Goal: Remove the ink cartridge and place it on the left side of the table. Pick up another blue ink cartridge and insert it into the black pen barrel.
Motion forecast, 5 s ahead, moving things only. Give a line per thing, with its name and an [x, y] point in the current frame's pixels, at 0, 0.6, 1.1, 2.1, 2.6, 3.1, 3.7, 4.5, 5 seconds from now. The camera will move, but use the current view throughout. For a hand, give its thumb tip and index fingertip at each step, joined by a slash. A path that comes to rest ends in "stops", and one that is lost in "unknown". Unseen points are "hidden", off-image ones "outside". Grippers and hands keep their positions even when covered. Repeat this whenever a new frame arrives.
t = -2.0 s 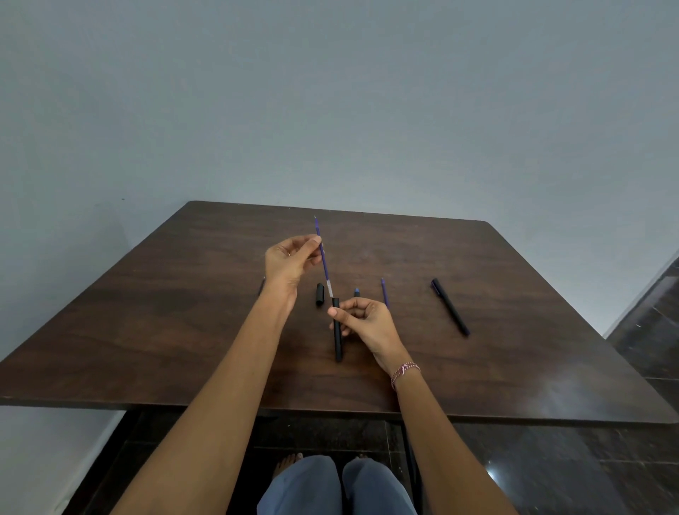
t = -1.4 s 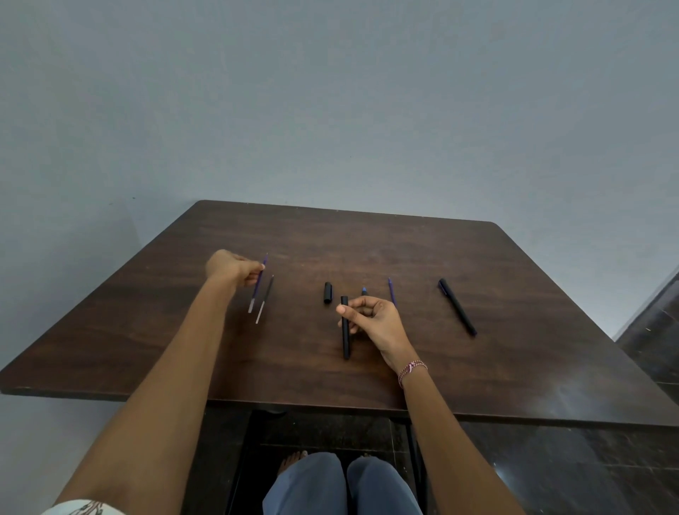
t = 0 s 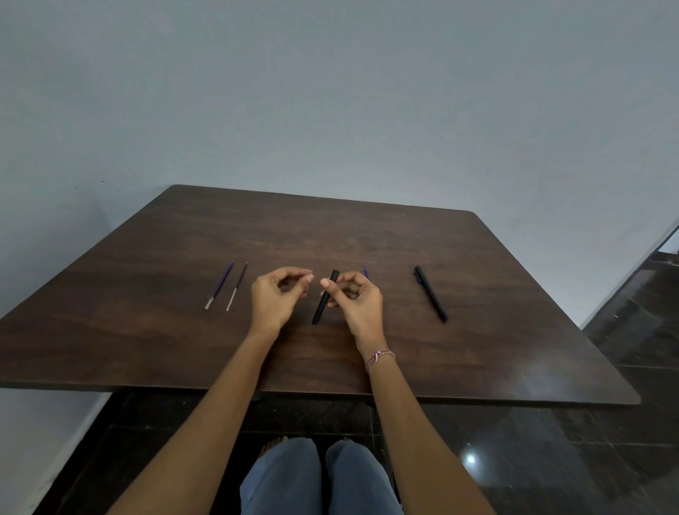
black pen barrel: [326, 297] [329, 295] [319, 284] [320, 288] [332, 303] [335, 304] [335, 304] [324, 292] [316, 282]
blue ink cartridge: [367, 274] [367, 274] [367, 274] [349, 278] [375, 264] [382, 263] [372, 259] [330, 254] [305, 239]
left hand: [311, 278]/[310, 273] [333, 303]/[328, 286] [323, 290]/[318, 277] [323, 294]/[325, 282] [333, 309]/[337, 299] [337, 312]/[337, 298] [337, 313]/[337, 300] [328, 296]/[327, 284] [319, 284]/[314, 274]
right hand: [323, 283]/[332, 281] [328, 283]/[338, 281] [372, 269]/[371, 269] [364, 275]/[376, 276] [386, 266]/[401, 277] [394, 265]/[407, 278] [384, 265]/[401, 276] [356, 267]/[361, 266] [338, 274]/[337, 268]

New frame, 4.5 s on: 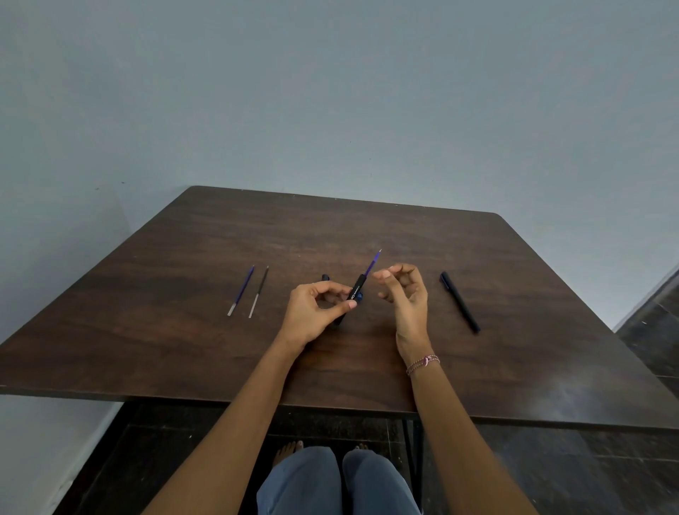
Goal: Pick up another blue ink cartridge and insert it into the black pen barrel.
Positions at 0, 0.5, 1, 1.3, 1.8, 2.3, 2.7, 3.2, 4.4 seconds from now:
black pen barrel: [350, 299] [341, 289] [344, 291] [345, 294] [353, 302] stops
blue ink cartridge: [370, 267] [343, 250] [348, 254] [360, 260] [379, 275] [384, 279] [382, 279] [376, 282] hidden
blue and black pen tip section: [360, 296] [360, 296] [376, 284] [387, 275] [403, 262] [407, 260] [398, 262] [388, 268] [375, 268]
left hand: [354, 304]/[353, 291] [344, 291]/[340, 280] [347, 295]/[345, 284] [347, 298]/[348, 288] [354, 309]/[356, 300] [355, 312]/[357, 303] [355, 312]/[357, 302] [353, 311]/[355, 300] [351, 306]/[354, 294]
right hand: [383, 273]/[389, 273] [362, 280]/[361, 274] [361, 285]/[362, 286] [358, 284]/[358, 277] [403, 263]/[412, 251] [407, 262]/[416, 252] [398, 263]/[408, 250] [383, 267]/[392, 254] [375, 272]/[375, 250]

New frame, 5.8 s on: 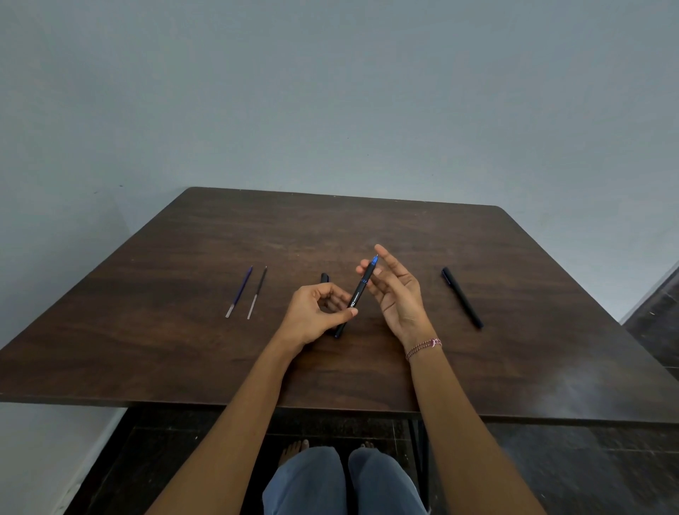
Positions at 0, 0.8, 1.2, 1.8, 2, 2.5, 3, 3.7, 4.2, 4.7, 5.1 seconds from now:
black pen barrel: [350, 309] [351, 310] [350, 310] [351, 309] [352, 309] [351, 311] [350, 308] [346, 307] [320, 283] [320, 284] [325, 286]
blue and black pen tip section: [370, 269] [372, 270] [369, 268] [371, 268] [374, 271] [373, 270] [370, 266] [364, 264] [313, 240] [314, 240] [327, 242]
dark pen cap with blue clip: [325, 279] [325, 279] [325, 279] [325, 279] [325, 279] [325, 279] [325, 279] [325, 279] [325, 279] [333, 282] [339, 285]
left hand: [357, 313]/[353, 302] [357, 314]/[353, 303] [357, 314]/[352, 303] [356, 312]/[352, 302] [357, 314]/[354, 304] [358, 315]/[354, 305] [357, 311]/[352, 301] [354, 308]/[348, 296] [325, 281]/[317, 275] [326, 282]/[319, 275] [330, 287]/[323, 279]
right hand: [374, 269]/[374, 248] [371, 268]/[365, 257] [362, 277]/[362, 255] [373, 267]/[363, 261] [372, 267]/[369, 267] [377, 266]/[367, 258] [371, 271]/[365, 251] [376, 263]/[369, 256] [345, 275]/[343, 272] [327, 283]/[325, 280] [333, 289]/[335, 285]

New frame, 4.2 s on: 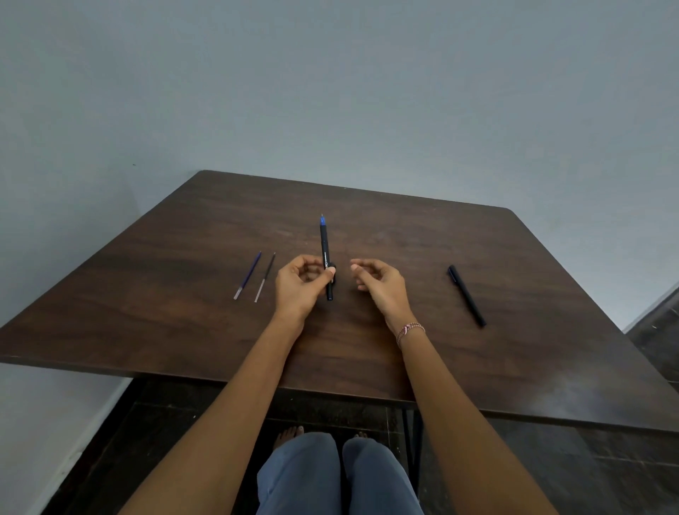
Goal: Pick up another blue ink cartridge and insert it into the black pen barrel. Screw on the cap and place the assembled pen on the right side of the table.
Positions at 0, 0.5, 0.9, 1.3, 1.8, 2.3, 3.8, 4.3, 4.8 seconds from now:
black pen barrel: [328, 272] [328, 273] [333, 275] [339, 283] [351, 290] [351, 291] [369, 282] [368, 283] [369, 290]
blue and black pen tip section: [324, 228] [325, 229] [337, 232] [360, 244] [380, 263] [380, 265] hidden hidden hidden
dark pen cap with blue clip: [333, 273] [341, 274] [347, 274] [394, 259] [414, 251] [403, 253] [399, 256] [395, 250] [393, 256]
left hand: [333, 270]/[326, 263] [334, 272]/[328, 263] [338, 276]/[331, 268] [345, 283]/[344, 275] [356, 296]/[356, 285] [356, 296]/[358, 284] [360, 303]/[362, 282] [358, 311]/[361, 282] [358, 318]/[362, 293]
right hand: [352, 266]/[351, 262] [334, 273]/[332, 269] [340, 279]/[342, 275] [390, 258]/[400, 252] [413, 253]/[420, 243] [403, 253]/[406, 241] [386, 259]/[406, 244] [365, 266]/[400, 237] [365, 273]/[397, 244]

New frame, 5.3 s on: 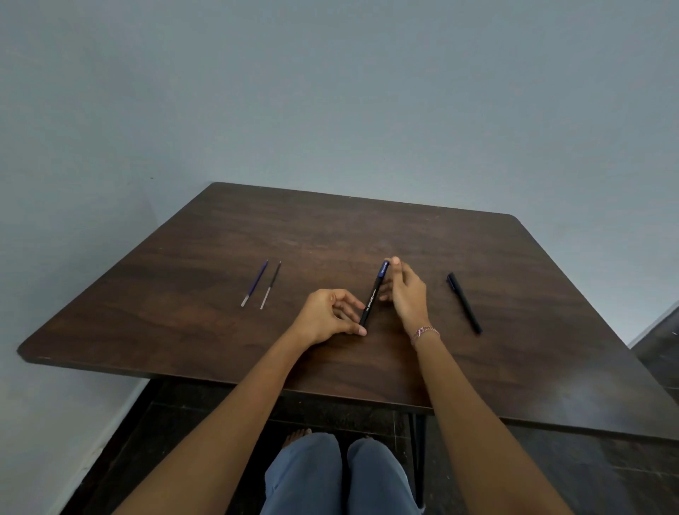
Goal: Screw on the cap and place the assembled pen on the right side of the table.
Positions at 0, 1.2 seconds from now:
black pen barrel: [369, 305] [462, 313]
dark pen cap with blue clip: [383, 273] [448, 281]
left hand: [364, 336]/[363, 310] [476, 328]/[442, 291]
right hand: [397, 259]/[385, 265] [452, 253]/[442, 273]

